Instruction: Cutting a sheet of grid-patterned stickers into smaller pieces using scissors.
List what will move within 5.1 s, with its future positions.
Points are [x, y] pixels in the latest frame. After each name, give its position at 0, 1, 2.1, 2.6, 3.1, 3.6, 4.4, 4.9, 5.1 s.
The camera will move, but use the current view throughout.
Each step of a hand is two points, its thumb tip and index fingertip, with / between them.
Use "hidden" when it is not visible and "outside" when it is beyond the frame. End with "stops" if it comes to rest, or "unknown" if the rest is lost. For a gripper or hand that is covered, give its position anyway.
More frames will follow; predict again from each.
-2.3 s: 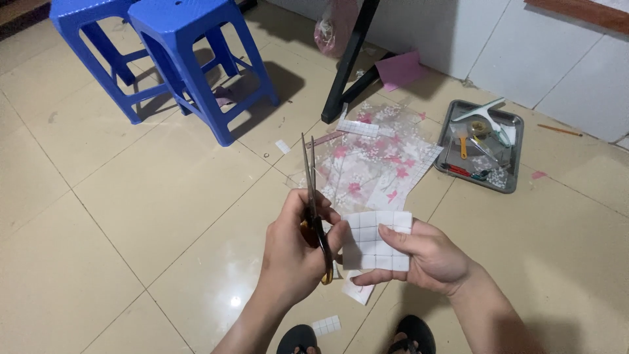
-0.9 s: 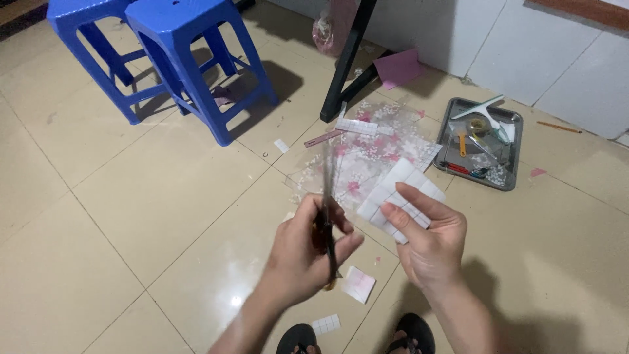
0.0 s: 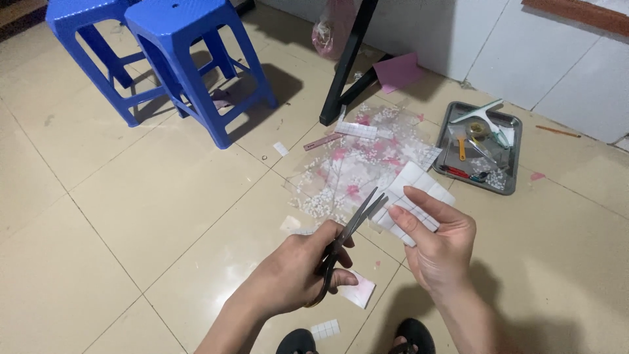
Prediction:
scissors with black and amber handles: [343, 239] [341, 238] [342, 238] [310, 216] [301, 208] [305, 211] [318, 224] [346, 236] [353, 241]
white grid-patterned sticker sheet: [411, 202] [410, 202] [409, 204] [391, 214] [367, 240] [360, 245] [397, 213] [414, 205] [415, 205]
left hand: [356, 276]/[342, 251] [351, 278]/[342, 251] [353, 281]/[343, 251] [342, 249]/[325, 222] [334, 232]/[319, 219] [336, 233]/[320, 217] [363, 239]/[338, 229] [374, 276]/[352, 245] [372, 286]/[357, 250]
right hand: [392, 215]/[406, 192] [390, 214]/[407, 189] [388, 214]/[403, 192] [372, 228]/[383, 208] [348, 257]/[349, 240] [347, 262]/[344, 246] [381, 224]/[391, 208] [398, 212]/[410, 198] [397, 212]/[410, 198]

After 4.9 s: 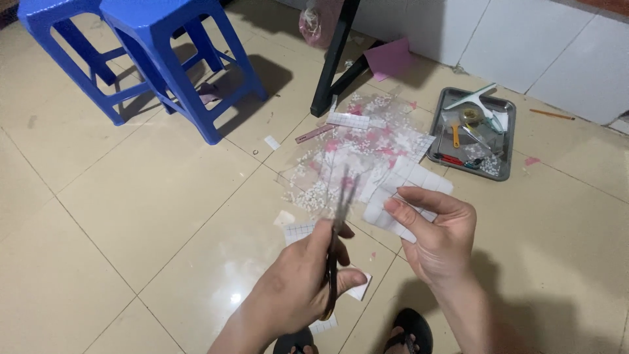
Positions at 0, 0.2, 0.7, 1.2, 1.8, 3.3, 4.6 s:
scissors with black and amber handles: [336, 234] [343, 239] [329, 221] [313, 213] [284, 192] [279, 196] [278, 214]
white grid-patterned sticker sheet: [406, 199] [407, 199] [407, 187] [375, 205] [352, 185] [377, 202] [389, 224]
left hand: [365, 275]/[343, 242] [363, 284]/[348, 247] [348, 258]/[329, 234] [344, 236]/[331, 214] [327, 213]/[309, 194] [329, 204]/[302, 194] [339, 250]/[313, 221]
right hand: [390, 207]/[401, 192] [388, 207]/[401, 192] [390, 190]/[401, 178] [353, 214]/[360, 189] [358, 169]/[316, 146] [356, 207]/[338, 159] [379, 231]/[385, 209]

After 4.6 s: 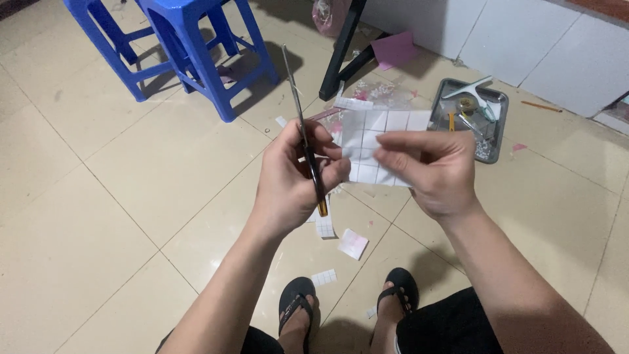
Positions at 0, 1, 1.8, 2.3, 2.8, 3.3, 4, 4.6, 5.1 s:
scissors with black and amber handles: [304, 136] [284, 134] [299, 149] [317, 163] [312, 162] [327, 156] [371, 194] [365, 189] [298, 148]
white grid-patterned sticker sheet: [383, 148] [368, 169] [406, 157] [417, 159] [410, 161] [412, 157] [375, 164] [378, 166] [373, 171]
left hand: [347, 163]/[329, 143] [327, 154]/[311, 138] [351, 157]/[326, 154] [364, 167]/[341, 165] [356, 163]/[330, 166] [364, 169]/[341, 162] [362, 209]/[383, 165] [366, 209]/[374, 160] [342, 170]/[318, 134]
right hand: [376, 158]/[381, 141] [359, 187]/[356, 170] [446, 162]/[416, 87] [488, 130]/[425, 83] [467, 138]/[410, 92] [431, 122]/[390, 101] [355, 178]/[355, 163] [344, 173]/[344, 170] [373, 160]/[360, 152]

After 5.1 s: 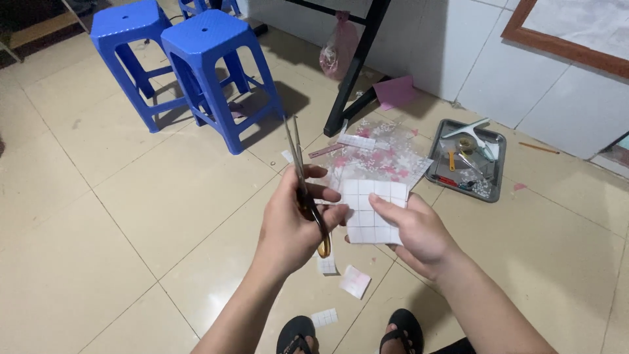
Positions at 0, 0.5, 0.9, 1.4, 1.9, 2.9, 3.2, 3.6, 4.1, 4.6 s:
scissors with black and amber handles: [304, 188] [299, 186] [298, 186] [299, 186] [298, 184] [379, 257] [357, 238] [347, 215] [372, 228] [349, 218]
white grid-patterned sticker sheet: [375, 211] [377, 211] [374, 208] [376, 208] [372, 204] [387, 225] [385, 217] [420, 177] [447, 174] [437, 177]
left hand: [345, 211]/[323, 175] [344, 212]/[323, 177] [343, 208]/[319, 179] [354, 209]/[326, 182] [350, 211]/[323, 185] [356, 252]/[375, 248] [346, 246]/[368, 236] [385, 243]/[362, 216] [400, 272]/[378, 232] [385, 248]/[369, 214]
right hand: [375, 201]/[363, 192] [371, 200]/[353, 195] [364, 197]/[358, 197] [366, 195]/[358, 195] [368, 195]/[361, 197] [376, 232]/[357, 181] [375, 240]/[357, 217] [411, 186]/[421, 158] [420, 195]/[450, 160] [414, 196]/[441, 161]

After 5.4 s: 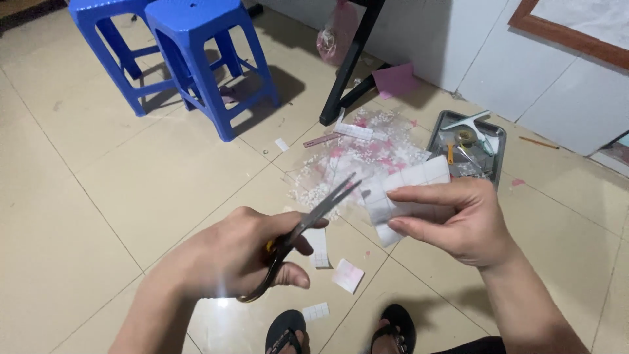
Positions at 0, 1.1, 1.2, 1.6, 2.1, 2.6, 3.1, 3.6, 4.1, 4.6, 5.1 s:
scissors with black and amber handles: [300, 228] [305, 245] [305, 246] [305, 245] [305, 246] [305, 242] [304, 242] [309, 238] [309, 237] stops
white grid-patterned sticker sheet: [406, 199] [402, 215] [402, 215] [402, 214] [399, 215] [397, 215] [398, 214] [392, 216] [389, 217] [385, 218] [381, 220]
left hand: [313, 284]/[319, 235] [306, 298]/[302, 269] [305, 298]/[297, 270] [298, 292]/[296, 271] [305, 303]/[300, 272] [276, 278]/[291, 270] [305, 305]/[294, 266] [303, 294]/[305, 263] [274, 266]/[297, 265] [312, 296]/[302, 263] [277, 266]/[307, 259]
right hand: [394, 231]/[391, 198] [399, 244]/[389, 213] [399, 245]/[390, 214] [400, 244]/[391, 213] [397, 244]/[389, 212] [395, 245]/[385, 213] [395, 243]/[387, 210] [390, 247]/[379, 215] [388, 247]/[377, 216] [384, 247]/[373, 218] [380, 249]/[369, 220]

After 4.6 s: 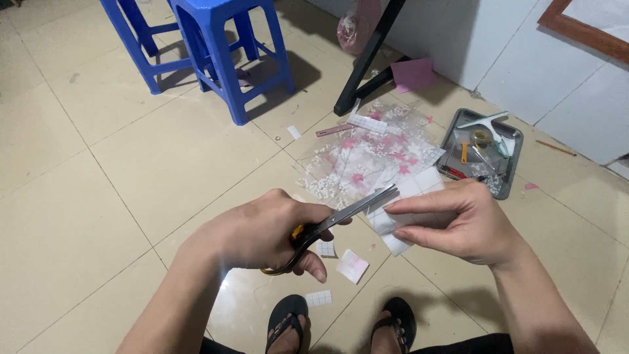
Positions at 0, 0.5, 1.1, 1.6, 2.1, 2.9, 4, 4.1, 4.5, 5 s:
scissors with black and amber handles: [327, 223] [330, 220] [346, 191] [310, 165] [313, 171] [333, 192] [336, 186] [336, 184] [343, 182] [345, 181]
white grid-patterned sticker sheet: [404, 209] [400, 211] [379, 251] [391, 198] [401, 198] [420, 177] [412, 173] [415, 172] [424, 176] [446, 185]
left hand: [327, 280]/[319, 247] [293, 248]/[323, 243] [374, 234]/[371, 199] [365, 186]/[338, 178] [369, 192]/[338, 186] [378, 186]/[346, 189] [383, 187]/[352, 190] [384, 186]/[353, 188] [395, 188]/[363, 185] [398, 195]/[366, 188]
right hand: [401, 238]/[392, 208] [396, 240]/[388, 210] [378, 275]/[362, 260] [399, 215]/[407, 204] [386, 203]/[395, 191] [463, 190]/[451, 111] [416, 159]/[424, 132] [426, 154]/[427, 129] [445, 156]/[439, 127] [449, 159]/[448, 125]

